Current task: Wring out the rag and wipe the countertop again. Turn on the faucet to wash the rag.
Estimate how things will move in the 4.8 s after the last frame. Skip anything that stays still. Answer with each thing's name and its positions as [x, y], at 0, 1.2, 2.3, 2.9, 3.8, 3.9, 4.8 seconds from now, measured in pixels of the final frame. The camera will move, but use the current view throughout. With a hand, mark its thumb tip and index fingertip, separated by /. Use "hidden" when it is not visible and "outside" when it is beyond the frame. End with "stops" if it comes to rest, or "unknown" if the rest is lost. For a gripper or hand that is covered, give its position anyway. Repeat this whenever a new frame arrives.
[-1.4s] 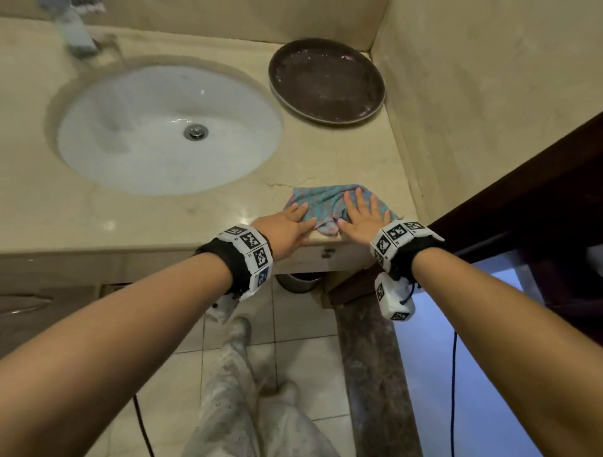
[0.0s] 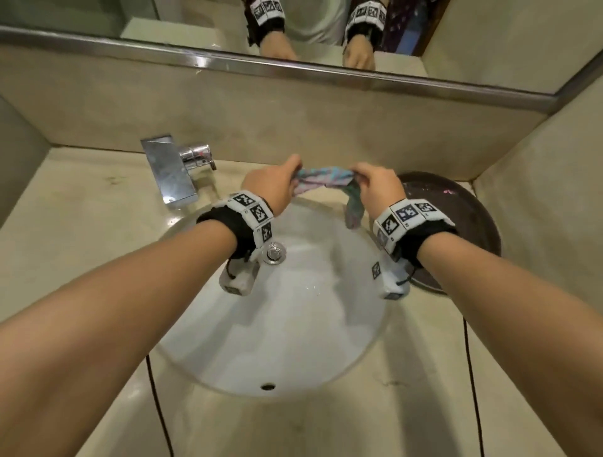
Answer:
blue and pink striped rag: [330, 182] [275, 180] [330, 187] [334, 222] [194, 263] [188, 266] [190, 253]
left hand: [297, 175]/[295, 164] [285, 203]/[271, 174] [312, 220]/[325, 185] [315, 249]/[320, 229] [167, 241]/[171, 239] [168, 236]/[171, 237] [174, 225]/[177, 224]
right hand: [360, 175]/[347, 171] [282, 206]/[291, 177] [356, 208]/[351, 185] [351, 232]/[350, 229] [231, 188]/[201, 164] [229, 184]/[201, 163] [241, 179]/[207, 154]

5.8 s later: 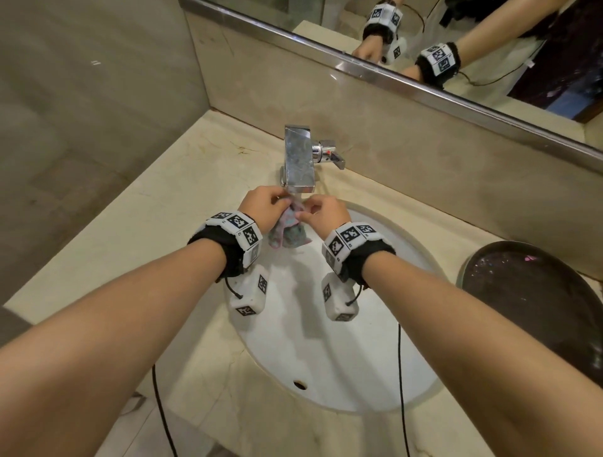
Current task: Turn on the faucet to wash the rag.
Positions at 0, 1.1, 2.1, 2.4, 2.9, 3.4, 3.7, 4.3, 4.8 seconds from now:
blue and pink striped rag: [291, 228] [299, 229] [288, 240] [290, 231] [292, 237] [290, 241] [294, 239] [303, 237] [299, 234]
left hand: [288, 198]/[293, 197] [291, 213]/[289, 210] [286, 213]/[286, 212] [280, 206]/[283, 206] [286, 199]/[287, 203] [290, 225]/[288, 207] [280, 207]/[282, 203] [293, 217]/[287, 210] [279, 218]/[282, 214]
right hand: [297, 214]/[301, 212] [297, 210]/[295, 207] [294, 208]/[292, 204] [310, 207]/[305, 207] [305, 215]/[302, 210] [290, 212]/[293, 203] [307, 227]/[305, 220] [294, 212]/[293, 202] [312, 209]/[313, 213]

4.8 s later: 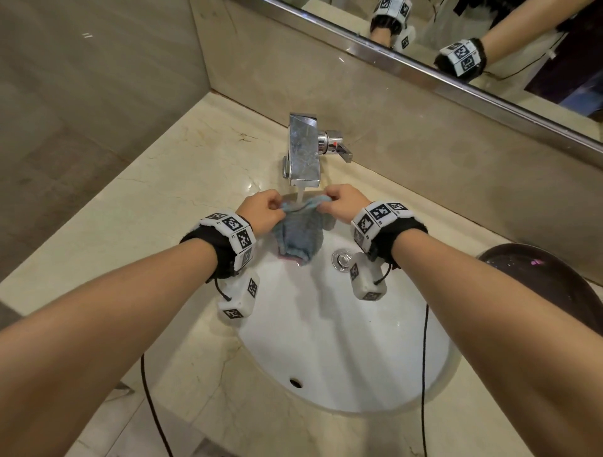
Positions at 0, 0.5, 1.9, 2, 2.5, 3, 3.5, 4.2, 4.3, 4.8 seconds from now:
left hand: [281, 211]/[284, 207] [292, 208]/[291, 206] [296, 219]/[296, 206] [295, 215]/[293, 213] [283, 202]/[283, 204] [292, 214]/[291, 209] [281, 212]/[283, 207] [291, 202]/[289, 201] [293, 203]/[289, 202] [290, 209]/[291, 205]
right hand: [315, 203]/[317, 207] [313, 219]/[313, 211] [306, 214]/[304, 209] [310, 215]/[309, 212] [320, 221]/[314, 216] [297, 205]/[296, 200] [310, 212]/[311, 215] [312, 220]/[310, 221] [311, 217]/[312, 220] [297, 207]/[301, 200]

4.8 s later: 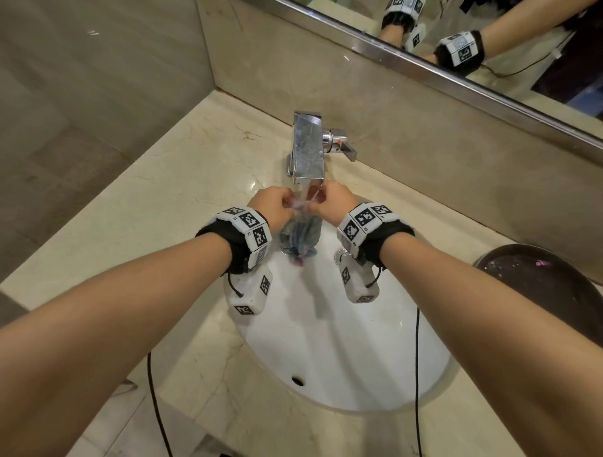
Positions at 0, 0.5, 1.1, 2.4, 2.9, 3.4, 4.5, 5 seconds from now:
left hand: [294, 208]/[295, 203] [292, 212]/[290, 205] [292, 207]/[290, 205] [294, 202]/[291, 203] [287, 199]/[292, 201] [286, 219]/[285, 201] [297, 214]/[294, 209] [280, 214]/[286, 201]
right hand: [300, 206]/[305, 199] [304, 202]/[310, 205] [317, 212]/[319, 215] [314, 217]/[313, 199] [313, 205]/[306, 197] [309, 201]/[305, 201] [304, 203]/[303, 198] [310, 198]/[305, 198]

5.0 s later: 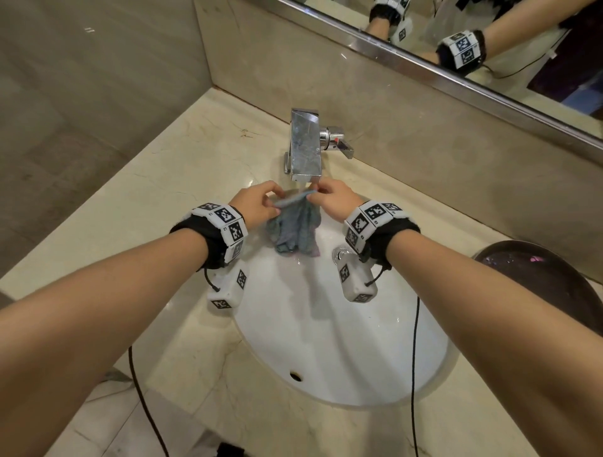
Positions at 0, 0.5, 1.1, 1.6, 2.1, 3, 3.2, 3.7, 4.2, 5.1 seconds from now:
left hand: [278, 211]/[283, 199] [289, 198]/[284, 198] [298, 219]/[291, 209] [283, 202]/[284, 200] [299, 215]/[294, 208] [299, 210]/[294, 203] [297, 208]/[296, 203] [300, 212]/[291, 201] [296, 198]/[296, 191] [294, 194]/[289, 194]
right hand: [308, 195]/[302, 195] [303, 218]/[304, 202] [300, 196]/[295, 186] [308, 212]/[309, 213] [297, 217]/[295, 203] [300, 208]/[298, 198] [314, 218]/[311, 209] [304, 205]/[303, 200] [307, 218]/[306, 205] [315, 216]/[307, 207]

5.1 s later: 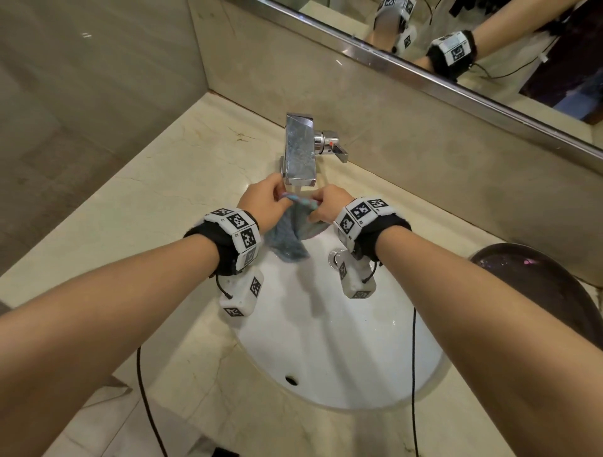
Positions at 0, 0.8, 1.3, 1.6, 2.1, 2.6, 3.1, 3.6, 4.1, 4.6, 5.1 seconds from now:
left hand: [289, 198]/[284, 197] [273, 193]/[283, 191] [277, 200]/[283, 199] [273, 192]/[280, 197] [298, 221]/[294, 209] [289, 214]/[284, 210] [289, 209]/[284, 208] [271, 214]/[278, 206] [279, 199]/[289, 198] [288, 209]/[288, 197] [283, 204]/[289, 205]
right hand: [310, 219]/[302, 210] [303, 212]/[305, 210] [292, 208]/[295, 194] [304, 215]/[308, 216] [298, 201]/[294, 187] [307, 211]/[306, 213] [291, 205]/[293, 194] [296, 208]/[295, 200] [313, 214]/[306, 209] [294, 208]/[290, 199] [331, 180]/[337, 171]

